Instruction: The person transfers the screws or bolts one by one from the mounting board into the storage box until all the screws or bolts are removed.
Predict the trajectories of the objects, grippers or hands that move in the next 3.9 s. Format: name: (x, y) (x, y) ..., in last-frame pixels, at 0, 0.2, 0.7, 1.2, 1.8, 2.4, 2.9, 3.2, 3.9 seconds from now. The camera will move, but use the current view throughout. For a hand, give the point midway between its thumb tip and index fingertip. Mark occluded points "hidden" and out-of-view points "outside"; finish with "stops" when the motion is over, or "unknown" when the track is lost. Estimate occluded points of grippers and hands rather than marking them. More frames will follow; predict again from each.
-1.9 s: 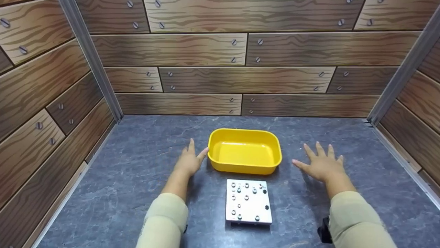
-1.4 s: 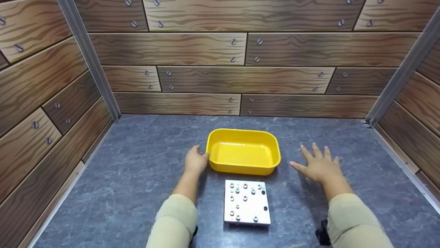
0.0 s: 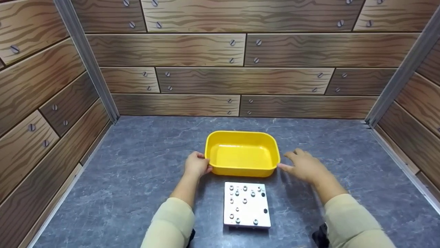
right hand: (285, 162) (277, 169) (264, 181) (263, 191) stops

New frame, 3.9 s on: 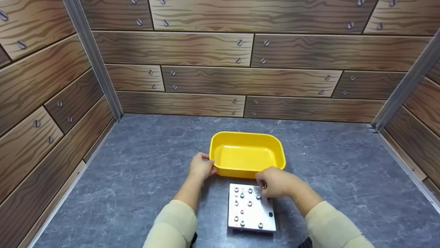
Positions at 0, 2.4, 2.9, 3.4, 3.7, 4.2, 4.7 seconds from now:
small silver bolt: (265, 187) (269, 168) stops

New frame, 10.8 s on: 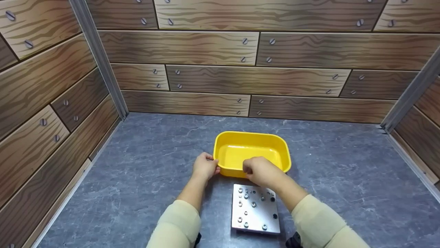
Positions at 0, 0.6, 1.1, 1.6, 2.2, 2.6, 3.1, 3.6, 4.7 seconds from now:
silver socket bolt: (240, 190) (240, 190) (240, 190) (240, 189) (240, 186) (240, 185) (243, 179) (256, 166) (273, 169)
right hand: (251, 177) (246, 189) (247, 192) (245, 193) (245, 192) (246, 189) (251, 180) (261, 168) (279, 168)

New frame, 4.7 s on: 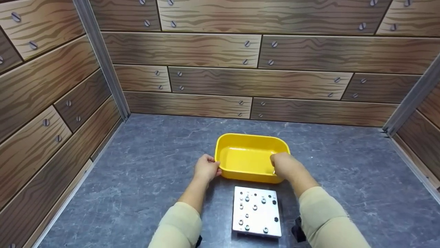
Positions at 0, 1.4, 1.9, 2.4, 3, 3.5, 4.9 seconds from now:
right hand: (281, 171) (273, 176) (278, 192) (279, 202) (279, 202) (279, 202) (279, 196)

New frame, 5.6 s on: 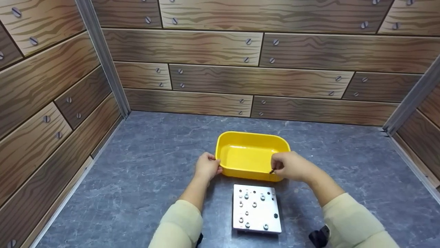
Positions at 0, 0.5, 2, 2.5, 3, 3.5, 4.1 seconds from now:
right hand: (279, 173) (278, 164) (272, 166) (262, 178) (256, 192) (259, 205) (261, 205)

